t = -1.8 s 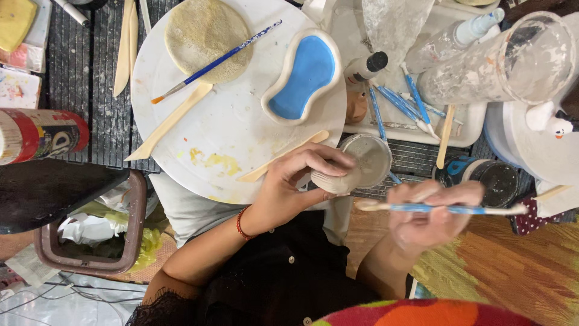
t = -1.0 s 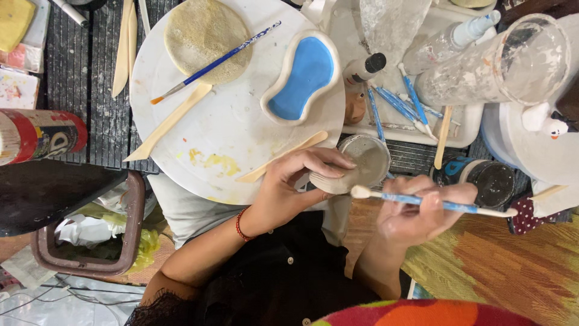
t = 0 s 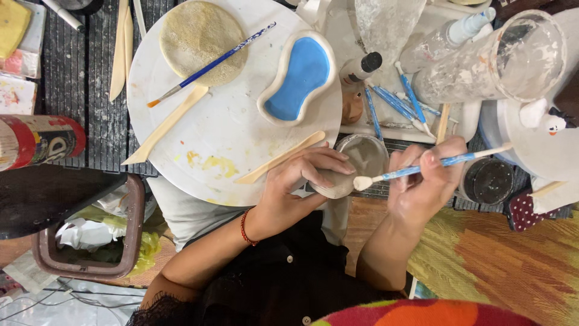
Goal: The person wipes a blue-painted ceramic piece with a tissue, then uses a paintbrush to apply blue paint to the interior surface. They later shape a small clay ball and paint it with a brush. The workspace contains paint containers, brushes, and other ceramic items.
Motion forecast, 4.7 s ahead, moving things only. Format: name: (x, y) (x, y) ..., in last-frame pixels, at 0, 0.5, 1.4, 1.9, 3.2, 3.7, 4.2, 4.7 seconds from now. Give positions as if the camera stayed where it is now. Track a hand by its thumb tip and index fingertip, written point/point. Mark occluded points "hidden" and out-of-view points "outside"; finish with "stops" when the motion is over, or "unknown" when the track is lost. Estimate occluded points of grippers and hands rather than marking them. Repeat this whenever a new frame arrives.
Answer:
blue sculpting tool with white tips: (433, 165) (424, 163) (417, 178) (413, 175) (425, 195) (429, 189) (417, 199) (415, 197)
left hand: (342, 191)/(323, 183) (340, 192)/(323, 185) (342, 192)/(320, 183) (333, 191)/(326, 135) (339, 203)/(358, 171) (340, 204)/(357, 171) (335, 204)/(357, 171) (334, 199)/(348, 161)
right hand: (426, 154)/(427, 166) (418, 153)/(422, 164) (415, 169)/(414, 175) (429, 164)/(415, 171) (421, 188)/(421, 181) (421, 179)/(423, 183) (418, 184)/(420, 179) (418, 188)/(411, 187)

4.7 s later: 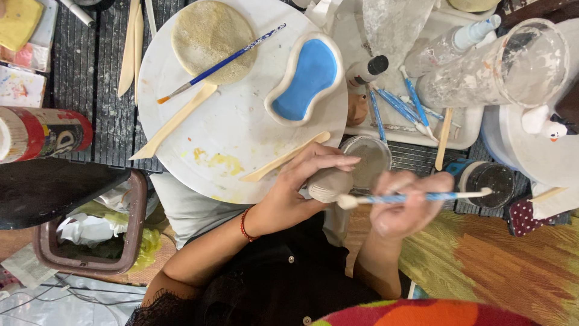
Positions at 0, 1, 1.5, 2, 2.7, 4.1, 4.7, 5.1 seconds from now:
blue sculpting tool with white tips: (415, 197) (406, 183) (418, 186) (410, 212) (424, 201) (434, 205) (436, 194) (437, 206)
left hand: (336, 198)/(352, 161) (334, 197)/(346, 163) (343, 190)/(339, 165) (343, 193)/(345, 166) (345, 196)/(346, 167) (344, 200)/(349, 173) (344, 197)/(348, 175) (341, 196)/(347, 179)
right hand: (418, 189)/(411, 188) (409, 176)/(404, 178) (428, 181)/(416, 180) (416, 203)/(414, 197) (425, 200)/(426, 188) (436, 203)/(434, 197) (435, 184)/(437, 184) (432, 192)/(438, 200)

